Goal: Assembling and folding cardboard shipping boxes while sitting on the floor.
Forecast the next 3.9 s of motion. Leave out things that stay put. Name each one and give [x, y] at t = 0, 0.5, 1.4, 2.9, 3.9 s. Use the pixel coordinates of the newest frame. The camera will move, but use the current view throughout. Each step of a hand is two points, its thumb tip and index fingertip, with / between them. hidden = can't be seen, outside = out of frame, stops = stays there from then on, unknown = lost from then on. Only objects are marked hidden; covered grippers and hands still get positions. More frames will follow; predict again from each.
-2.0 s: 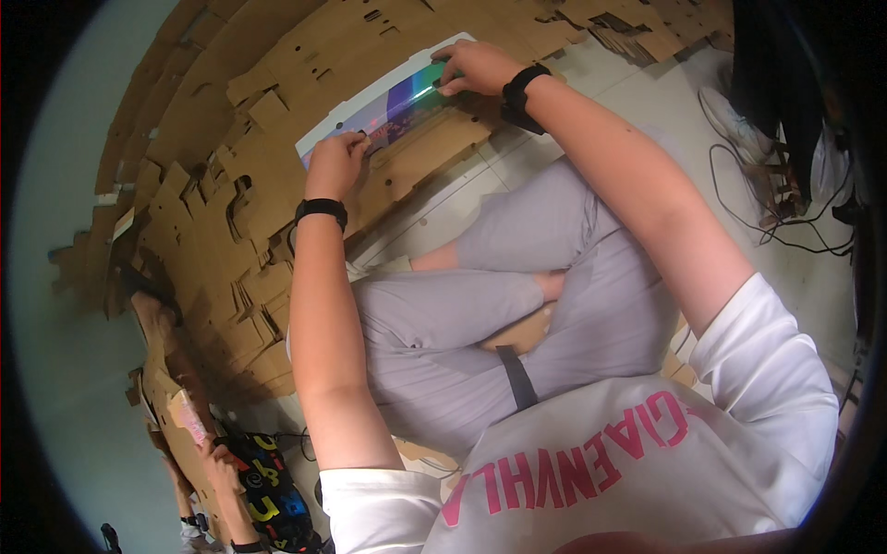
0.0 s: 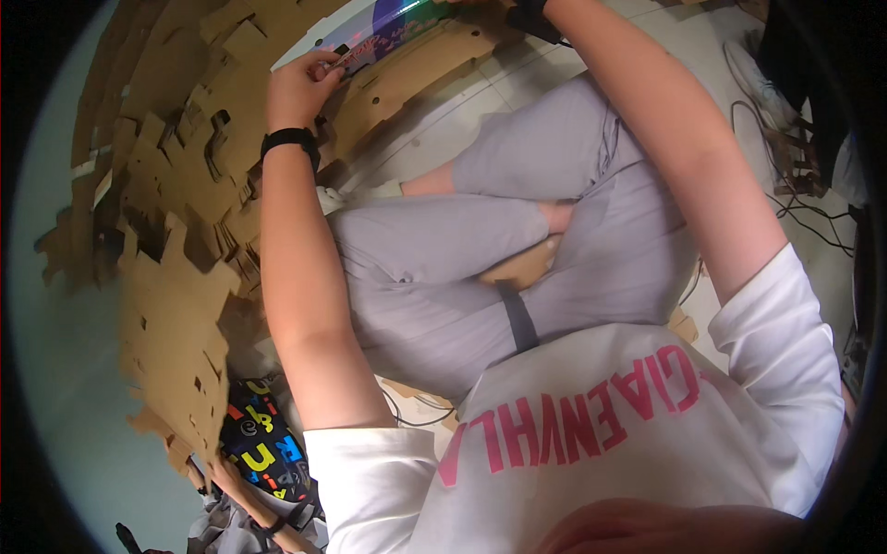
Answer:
cardboard box blank with colorful printed side: [353, 28] [361, 18] [367, 34] [328, 6] outside
left hand: [336, 72]/[332, 59] [291, 59]/[268, 64] [339, 107]/[332, 109] [230, 122]/[232, 115] [313, 99]/[299, 97]
right hand: outside outside [470, 2]/[501, 4] outside outside

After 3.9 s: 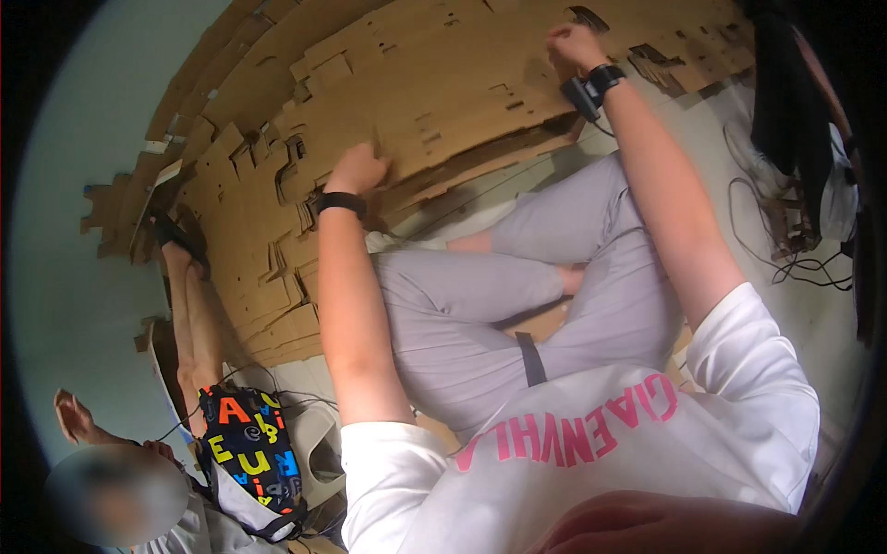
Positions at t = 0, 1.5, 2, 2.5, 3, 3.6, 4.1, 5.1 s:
cardboard box blank with colorful printed side: [450, 83] [452, 110] [451, 106] [449, 106] [449, 105] [454, 104] [450, 93] [446, 91]
left hand: [388, 157]/[375, 152] [362, 178]/[342, 178] [417, 171]/[415, 171] [421, 203]/[418, 171] [420, 206]/[422, 168] [386, 140]/[383, 132] [379, 129]/[375, 143] [376, 122]/[350, 93]
right hand: [546, 39]/[549, 36] [551, 125]/[553, 112] [547, 126]/[550, 114] [547, 132]/[536, 122] [542, 122]/[543, 117] [529, 94]/[529, 75] [519, 63]/[531, 47] [510, 50]/[527, 33]

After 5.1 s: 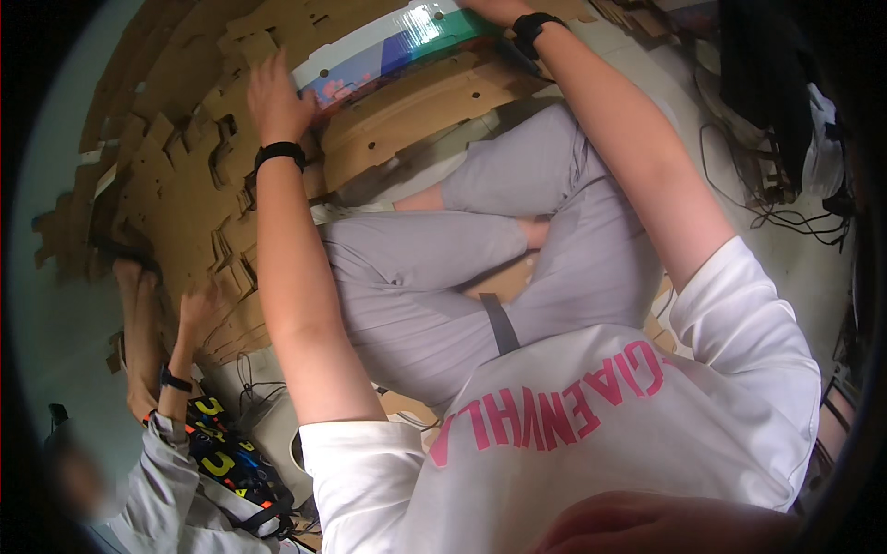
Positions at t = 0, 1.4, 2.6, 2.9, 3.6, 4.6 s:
cardboard box blank with colorful printed side: [381, 39] [384, 48] [387, 56] [386, 56] [374, 49] [363, 36]
left hand: [307, 80]/[276, 54] [351, 92]/[339, 62] [367, 94]/[351, 98] [367, 93]/[349, 99] [350, 85]/[339, 87] [335, 88]/[334, 86]
right hand: outside [448, 22]/[463, 11] [445, 59]/[448, 45] [444, 61]/[447, 50] [434, 36]/[433, 13] [428, 36]/outside

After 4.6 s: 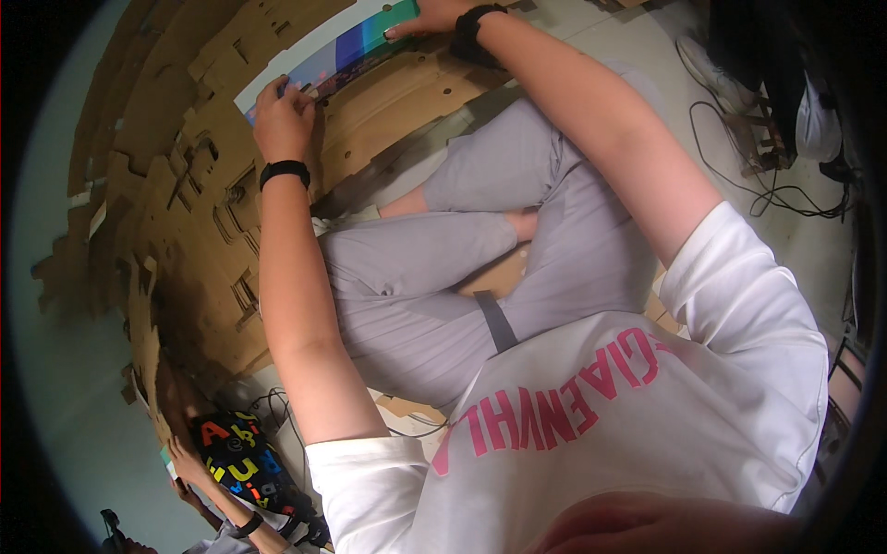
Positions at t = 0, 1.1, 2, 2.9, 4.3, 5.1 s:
cardboard box blank with colorful printed side: [326, 44] [346, 54] [369, 68] [355, 62] stops
left hand: [304, 103]/[303, 101] [307, 118]/[286, 87] [338, 121]/[334, 123] [317, 120]/[315, 96] [332, 119]/[317, 116] [338, 120]/[313, 108]
right hand: [395, 35]/outside [419, 65]/outside [430, 75]/[410, 9] [424, 67]/outside stops

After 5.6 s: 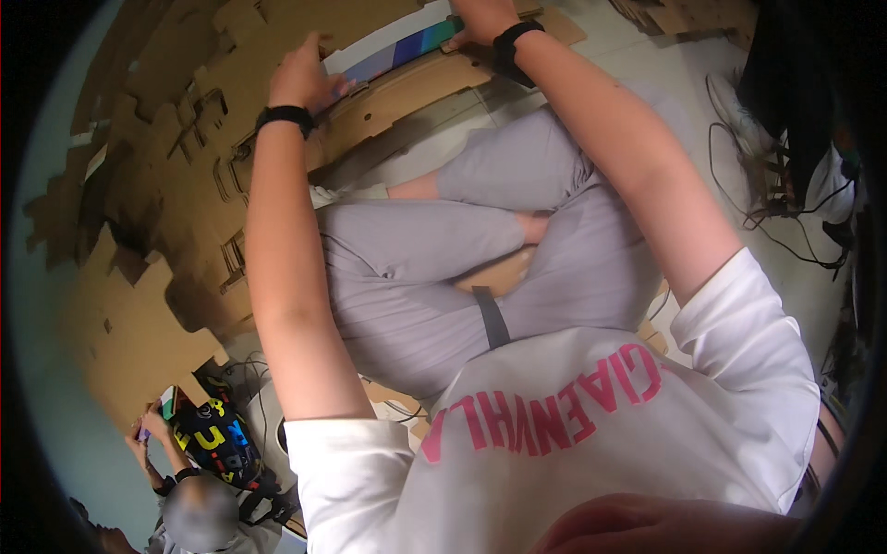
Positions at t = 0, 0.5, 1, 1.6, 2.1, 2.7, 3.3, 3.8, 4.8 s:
cardboard box blank with colorful printed side: [381, 36] [391, 40] [390, 41] [360, 22] [354, 10] [358, 11] [360, 3] [356, 11] [379, 18]
left hand: [339, 76]/[320, 47] [355, 95]/[347, 88] [357, 86]/[349, 55] [346, 67]/[342, 52] [337, 58]/[332, 48] [337, 61]/[331, 54] [335, 60]/[335, 53] [340, 62]/[340, 59] [334, 68]/[296, 29]
right hand: [458, 42]/outside [463, 44]/outside [463, 41]/outside [447, 22]/outside [442, 4]/outside [441, 6]/outside [430, 5]/outside [433, 13]/outside [460, 9]/outside

